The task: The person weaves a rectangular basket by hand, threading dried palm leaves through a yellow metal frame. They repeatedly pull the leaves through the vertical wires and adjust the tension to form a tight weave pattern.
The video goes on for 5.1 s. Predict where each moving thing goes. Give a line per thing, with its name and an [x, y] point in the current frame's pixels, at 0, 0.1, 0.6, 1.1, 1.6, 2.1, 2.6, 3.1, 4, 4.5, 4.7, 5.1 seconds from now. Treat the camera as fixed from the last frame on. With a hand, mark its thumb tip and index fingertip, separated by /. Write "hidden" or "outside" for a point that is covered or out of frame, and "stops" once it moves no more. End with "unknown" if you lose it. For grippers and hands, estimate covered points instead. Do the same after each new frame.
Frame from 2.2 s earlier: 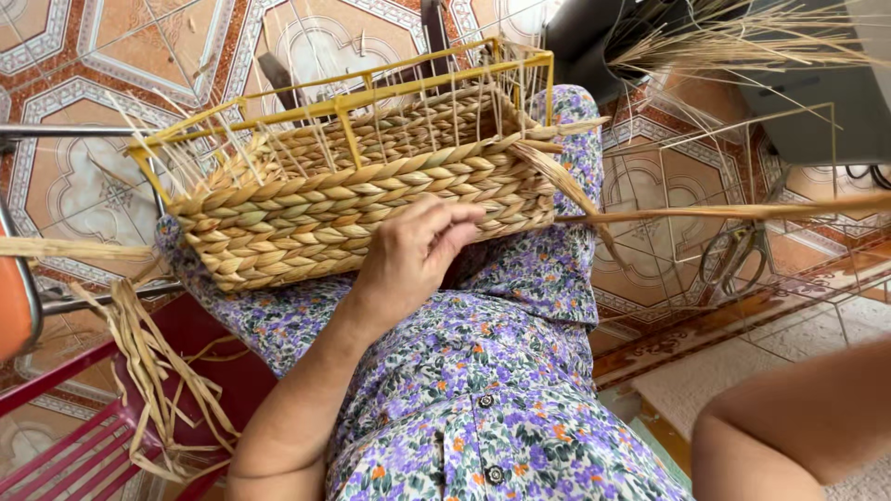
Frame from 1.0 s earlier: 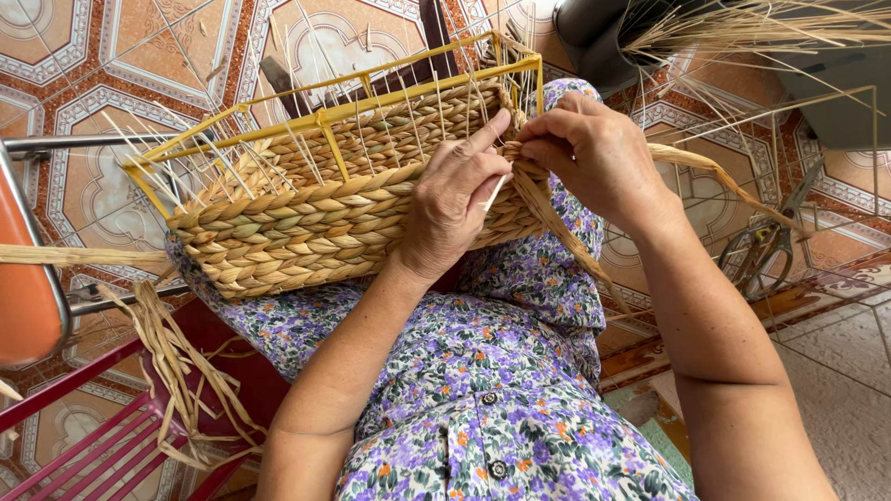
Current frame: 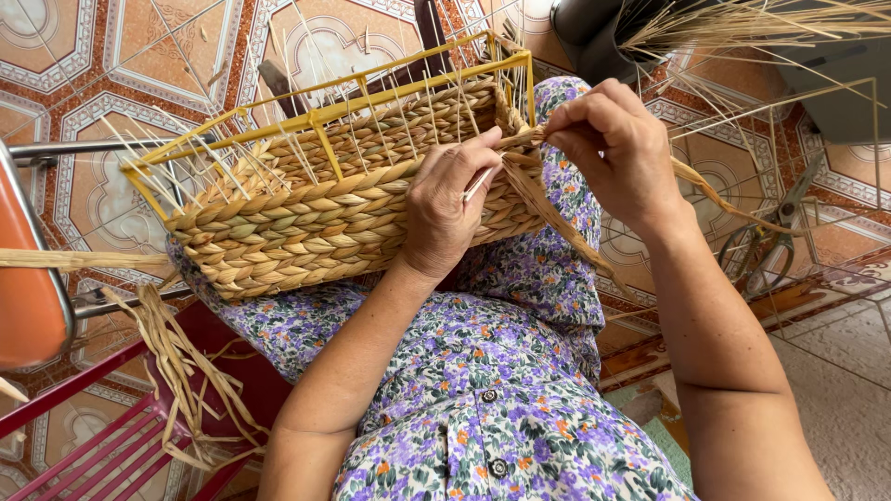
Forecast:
dried palm leaf strand: [703, 188] [702, 180] [684, 183] [697, 208] [696, 218] [568, 162] [570, 195] [569, 199] [578, 208] [550, 149] [557, 138] [711, 124]
dried palm leaf strand: [557, 223] [556, 221] [559, 226] [564, 123] [613, 22] [589, 23] [407, 35] [431, 89] [695, 90] [668, 71] [705, 64] [703, 67]
left hand: [498, 167]/[494, 157] [497, 171]/[493, 161] [506, 146]/[496, 142] [522, 143]/[523, 130] [528, 146]/[521, 135] [519, 118]/[516, 130] [514, 130]/[523, 121] [520, 137]/[524, 125] [519, 134]/[527, 111] [513, 123]/[525, 116] [504, 127]/[520, 120] [551, 113]/[533, 101]
right hand: [547, 136]/[554, 124] [537, 143]/[541, 132] [512, 142]/[526, 127] [540, 170]/[547, 147] [558, 91]/[564, 80] [529, 86]/[527, 48] [554, 94]/[545, 102] [571, 87]/[558, 68] [629, 113]/[616, 111] [545, 174]/[553, 147] [565, 151]/[563, 126] [524, 95]/[520, 80]

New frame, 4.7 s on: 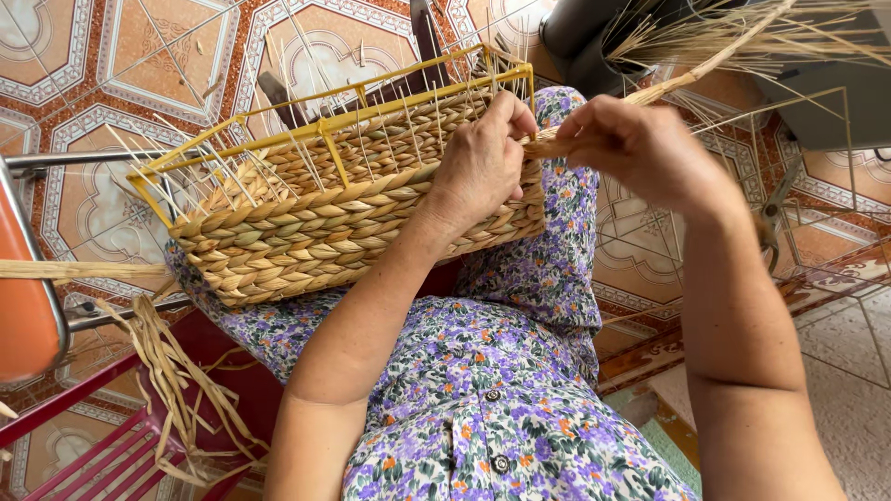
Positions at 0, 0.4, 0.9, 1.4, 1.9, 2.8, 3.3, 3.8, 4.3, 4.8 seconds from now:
woven basket with yellow metal frame: [348, 188] [348, 185] [333, 197] [384, 248] [367, 264] [366, 263] [354, 273] [358, 270] [380, 246] [355, 279]
dried palm leaf strand: [557, 145] [703, 128] [543, 118] [466, 426] [478, 448] [490, 439] [475, 445] [501, 365] [551, 329] [395, 301]
dried palm leaf strand: [696, 72] [695, 75] [502, 48] [450, 262] [509, 388] [515, 328] [329, 333] [489, 393] [460, 387] [420, 400]
left hand: [505, 135]/[521, 128] [550, 121]/[533, 110] [394, 112]/[380, 121] [269, 334]/[249, 313] [291, 346]/[273, 352] [306, 311]/[300, 317] [293, 330]/[298, 308] [316, 318]/[298, 321] [337, 287]/[330, 297] [310, 325]/[325, 316]
right hand: [566, 157]/[562, 133] [524, 104]/[520, 90] [574, 126]/[574, 82] [514, 279]/[530, 211] [471, 318]/[465, 311] [345, 400]/[320, 395] [364, 364]/[337, 362] [393, 326]/[348, 297] [357, 376]/[346, 357] [451, 285]/[468, 265]

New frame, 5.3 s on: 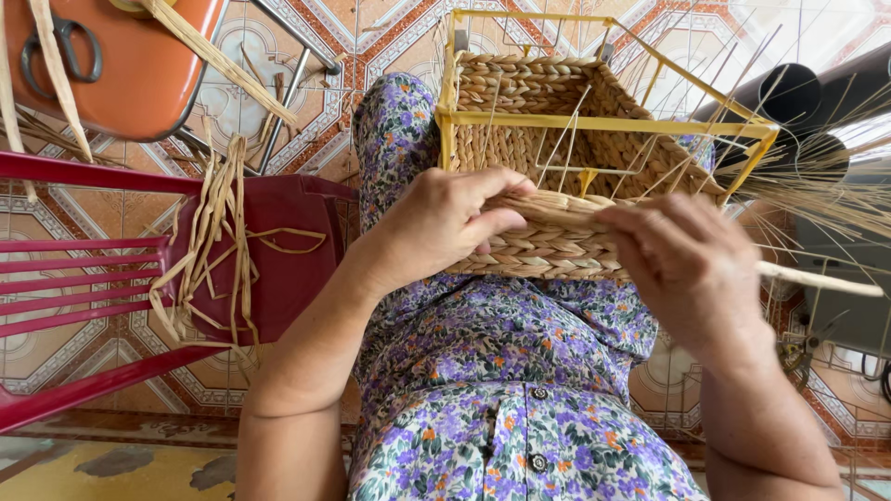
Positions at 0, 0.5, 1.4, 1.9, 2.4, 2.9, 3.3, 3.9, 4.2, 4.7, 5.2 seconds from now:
dried palm leaf strand: [807, 278] [758, 285] [607, 202] [628, 214] [858, 281] [718, 287] [640, 211] [801, 251] [619, 221] [770, 291] [770, 291]
dried palm leaf strand: [571, 216] [674, 203] [577, 281] [578, 275] [617, 200] [733, 261] [589, 234] [581, 235] [646, 247] [714, 114] [523, 110]
left hand: [527, 216]/[527, 193] [514, 196]/[509, 185] [538, 199]/[539, 182] [521, 188]/[511, 164] [555, 202]/[556, 182] [541, 190]/[537, 175] [564, 197]/[567, 192] [553, 204]/[549, 176] [574, 228]/[571, 190] [555, 253]/[553, 234] [587, 248]/[553, 221]
right hand: [598, 232]/[602, 217] [572, 190]/[567, 155] [623, 220]/[643, 185] [605, 251]/[633, 225] [635, 247]/[642, 230] [580, 199]/[583, 186] [621, 230]/[646, 196] [604, 273]/[625, 259] [681, 258]/[690, 241] [564, 218]/[570, 189] [602, 189]/[615, 183]

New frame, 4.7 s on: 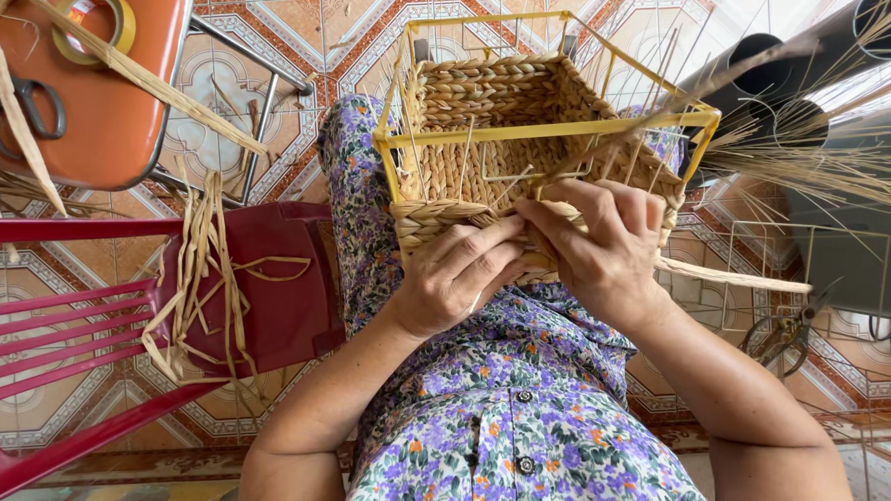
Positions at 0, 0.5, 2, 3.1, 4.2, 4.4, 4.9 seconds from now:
woven basket with yellow metal frame: [532, 156] [533, 157] [537, 156] [549, 151] [512, 166] [513, 167] [519, 163]
dried palm leaf strand: [731, 278] [731, 278] [740, 275] [613, 241] [632, 261] [718, 130] [755, 242]
dried palm leaf strand: [654, 111] [475, 125] [438, 197] [682, 201] [710, 209] [721, 232] [686, 300]
left hand: [524, 260]/[517, 242] [554, 251]/[518, 229] [524, 219]/[522, 201] [515, 199]/[513, 184] [528, 223]/[552, 191] [541, 206]/[537, 200] [538, 207]/[535, 197]
right hand: [528, 225]/[528, 198] [562, 192]/[573, 186] [587, 198]/[597, 193] [777, 191]/[769, 206] [655, 292]/[664, 265] [586, 271]/[578, 243] [561, 218]/[564, 200]

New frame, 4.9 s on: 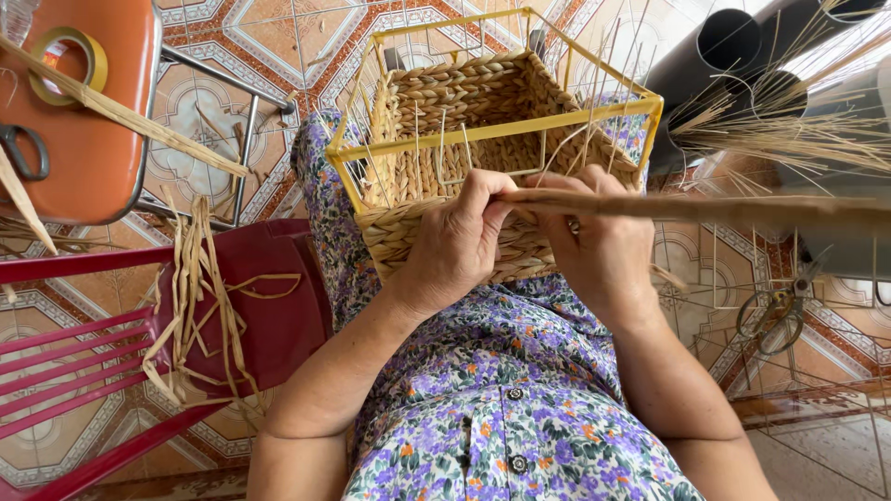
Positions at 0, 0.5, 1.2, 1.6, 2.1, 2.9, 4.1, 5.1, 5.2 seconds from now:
dried palm leaf strand: [724, 210] [784, 187] [693, 206] [763, 228] [734, 296] [653, 277] [605, 183] [659, 149] [691, 139]
dried palm leaf strand: [668, 276] [569, 255] [542, 231] [642, 106] [700, 211] [614, 193] [616, 216] [604, 281] [606, 281]
left hand: [512, 197]/[507, 187] [526, 179]/[532, 175] [535, 199]/[541, 188] [549, 196]/[540, 190] [551, 219]/[543, 199] [565, 194]/[575, 182] [560, 192]/[558, 185] [567, 192]/[556, 189] [567, 193]/[559, 188]
right hand: [539, 206]/[539, 188] [594, 221]/[616, 187] [566, 251]/[575, 236] [569, 209]/[572, 192] [583, 194]/[585, 186] [657, 198]/[663, 186] [642, 180]/[642, 174] [656, 199]/[665, 145] [647, 211]/[653, 161]

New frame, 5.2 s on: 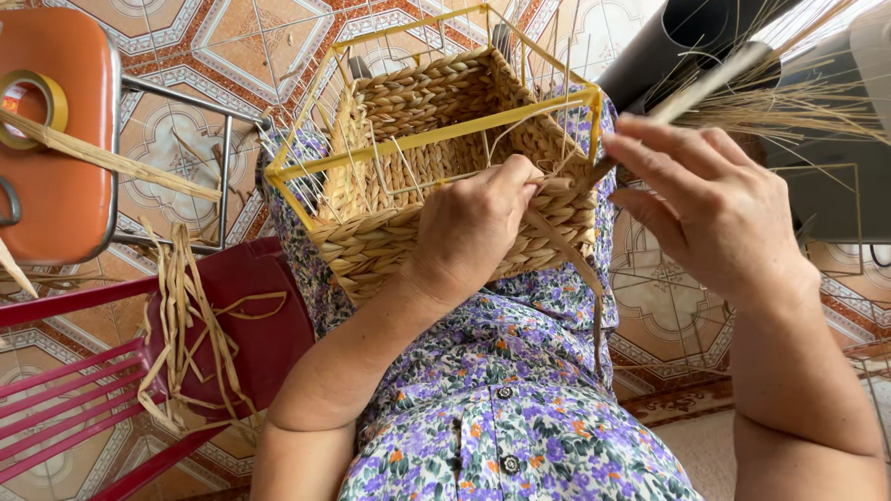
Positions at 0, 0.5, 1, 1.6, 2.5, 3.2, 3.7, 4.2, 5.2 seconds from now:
woven basket with yellow metal frame: [443, 164] [446, 162] [441, 164] [439, 173] [441, 183] [437, 176] [427, 182] [429, 181] [435, 180]
dried palm leaf strand: [654, 118] [589, 180] [595, 178] [565, 197] [615, 261] [620, 43] [578, 130] [588, 118] [516, 221]
dried palm leaf strand: [585, 271] [581, 261] [595, 200] [574, 142] [617, 186] [637, 254] [651, 299] [668, 265] [610, 270]
left hand: [537, 185]/[528, 181] [535, 179]/[542, 166] [566, 211]/[562, 173] [540, 184]/[536, 174] [527, 195]/[521, 169] [583, 227]/[564, 207] [557, 172]/[547, 168] [558, 164]/[550, 162] [580, 186]/[580, 169]
right hand: [618, 196]/[618, 145] [635, 178]/[651, 162] [629, 208]/[626, 192] [589, 187]/[587, 184] [671, 202]/[678, 182] [574, 164]/[574, 144] [581, 138]/[574, 102] [616, 123]/[608, 120] [601, 244]/[605, 202]

